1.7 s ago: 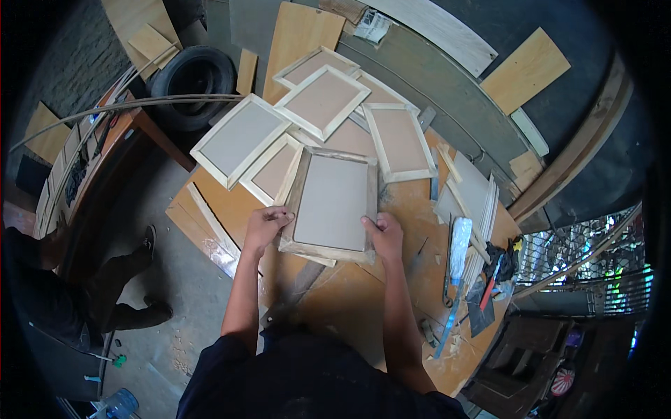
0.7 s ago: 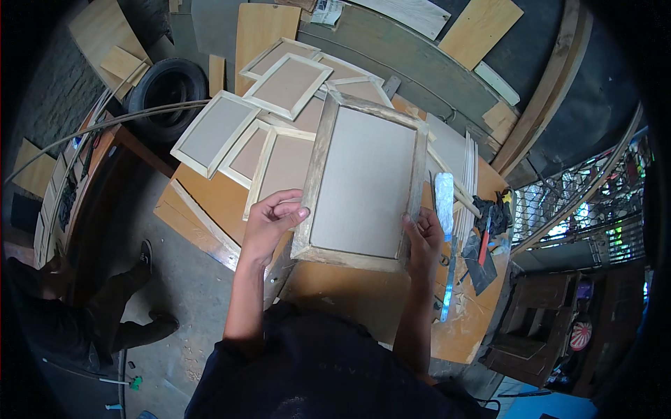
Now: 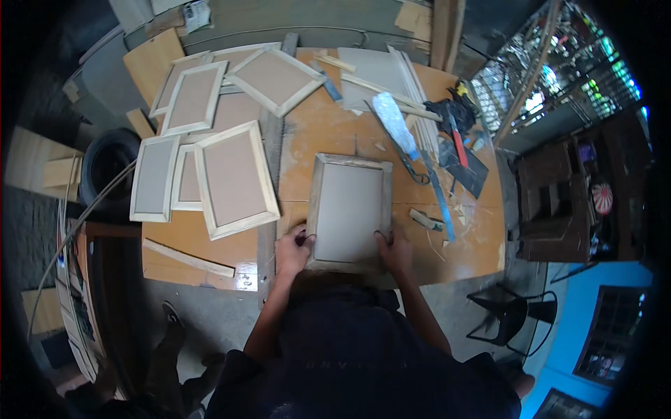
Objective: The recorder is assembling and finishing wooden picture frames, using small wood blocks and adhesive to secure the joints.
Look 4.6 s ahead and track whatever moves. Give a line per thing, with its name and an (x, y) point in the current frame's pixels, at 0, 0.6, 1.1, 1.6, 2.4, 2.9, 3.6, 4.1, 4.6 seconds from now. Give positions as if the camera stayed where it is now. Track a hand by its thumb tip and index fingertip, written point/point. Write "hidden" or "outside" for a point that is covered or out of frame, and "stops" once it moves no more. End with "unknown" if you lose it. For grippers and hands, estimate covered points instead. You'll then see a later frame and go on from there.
weathered wooden picture frame with grey backing: (349, 213) (339, 223) (332, 221) (330, 229) (329, 234) (328, 235) (331, 234) stops
small wooden sanding block: (423, 219) (423, 219) (418, 216) (411, 218) (387, 207) (379, 179) (379, 173) (387, 183) (390, 183)
left hand: (315, 238)/(306, 227) (314, 238)/(305, 222) (374, 256)/(372, 230) (363, 270)/(362, 247) (370, 240)/(360, 217) (370, 241)/(360, 219) unknown
right hand: (375, 233)/(387, 232) (406, 226)/(417, 215) (414, 225)/(417, 210) (402, 228)/(403, 215) (379, 228)/(380, 211) (369, 200)/(373, 187) (371, 198)/(375, 186) (379, 204)/(384, 193) (382, 203)/(387, 192)

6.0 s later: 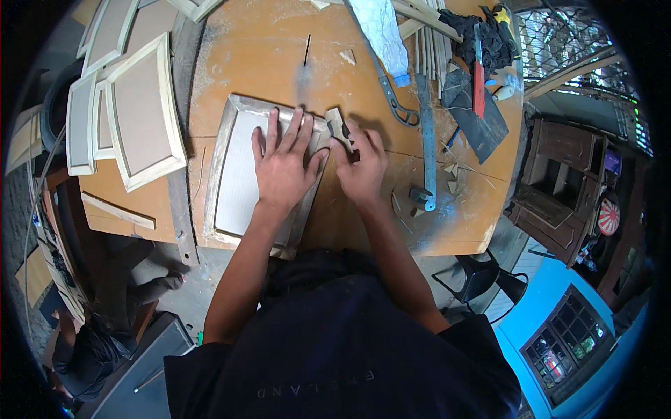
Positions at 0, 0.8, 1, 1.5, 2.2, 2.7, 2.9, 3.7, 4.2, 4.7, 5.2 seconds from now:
weathered wooden picture frame with grey backing: (266, 174) (263, 175) (264, 175) (264, 174) (261, 178) (268, 176) (268, 174) (271, 171) (263, 173) (270, 157) (289, 160)
small wooden sanding block: (340, 129) (331, 132) (328, 108) (330, 109) (326, 129) (349, 119) (332, 120) (430, 86) (467, 194) (454, 207) (438, 199)
left hand: (323, 151)/(310, 117) (316, 151)/(311, 128) (315, 149)/(313, 126) (316, 149)/(314, 124) (311, 148)/(307, 126) (312, 147)/(308, 124) (315, 147)/(312, 125) (317, 146)/(312, 120) (307, 161)/(301, 131) (323, 170)/(316, 148) (314, 209)/(325, 189)
right hand: (335, 143)/(347, 124) (329, 138)/(336, 124) (328, 123)/(334, 109) (327, 122)/(335, 109) (325, 141)/(331, 128) (348, 135)/(358, 120) (328, 129)/(337, 111) (431, 94)/(427, 83) (484, 216)/(462, 169) (465, 219)/(458, 198) (447, 207)/(444, 189)

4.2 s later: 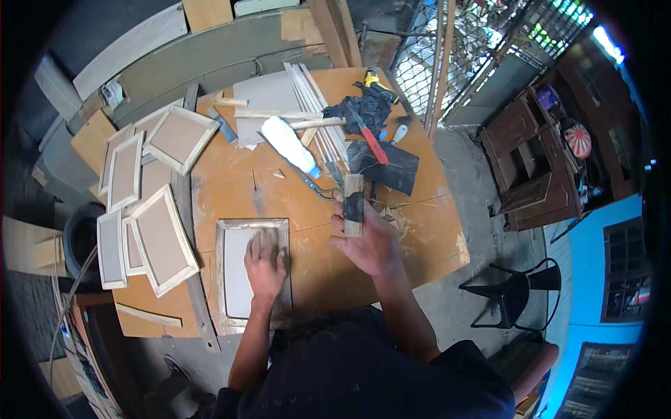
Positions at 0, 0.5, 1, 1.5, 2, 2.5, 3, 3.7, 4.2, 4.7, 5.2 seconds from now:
weathered wooden picture frame with grey backing: (253, 270) (257, 261) (270, 261) (257, 274) (257, 271) (256, 271) (256, 273) (256, 271) (257, 271) (256, 271) (251, 272)
small wooden sanding block: (353, 205) (391, 232) (378, 234) (315, 271) (303, 273) (300, 277) (342, 245) (339, 246) (337, 236) (334, 232) (312, 246)
left hand: (281, 254)/(269, 234) (297, 259)/(287, 245) (302, 291)/(305, 273) (286, 304)/(278, 298) (309, 294)/(296, 295) (306, 295)/(293, 295) (300, 291)/(289, 288) (273, 292)/(271, 293) (276, 294)/(274, 294) (276, 290)/(276, 287) (315, 249)/(312, 256)
right hand: (373, 210)/(344, 194) (404, 235)/(392, 225) (386, 235)/(379, 226) (318, 280)/(316, 265) (311, 278)/(307, 267) (309, 284)/(304, 272) (341, 254)/(346, 241) (338, 256)/(344, 244) (336, 246)/(340, 232) (334, 243)/(339, 229) (321, 253)/(324, 239)

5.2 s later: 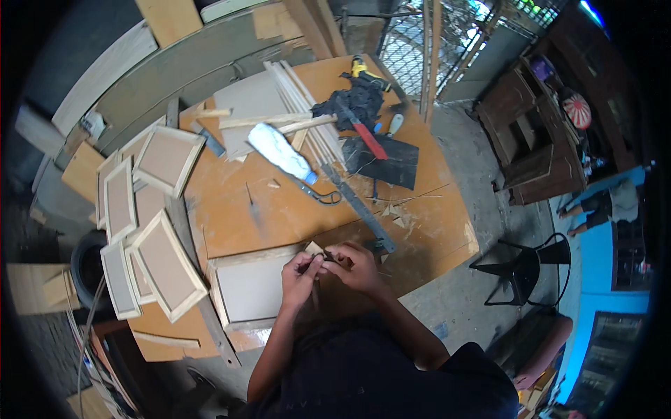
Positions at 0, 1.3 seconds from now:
small wooden sanding block: (318, 255) (314, 233)
left hand: (321, 257)/(319, 264) (308, 239)/(310, 237)
right hand: (327, 262)/(329, 247) (322, 219)/(320, 212)

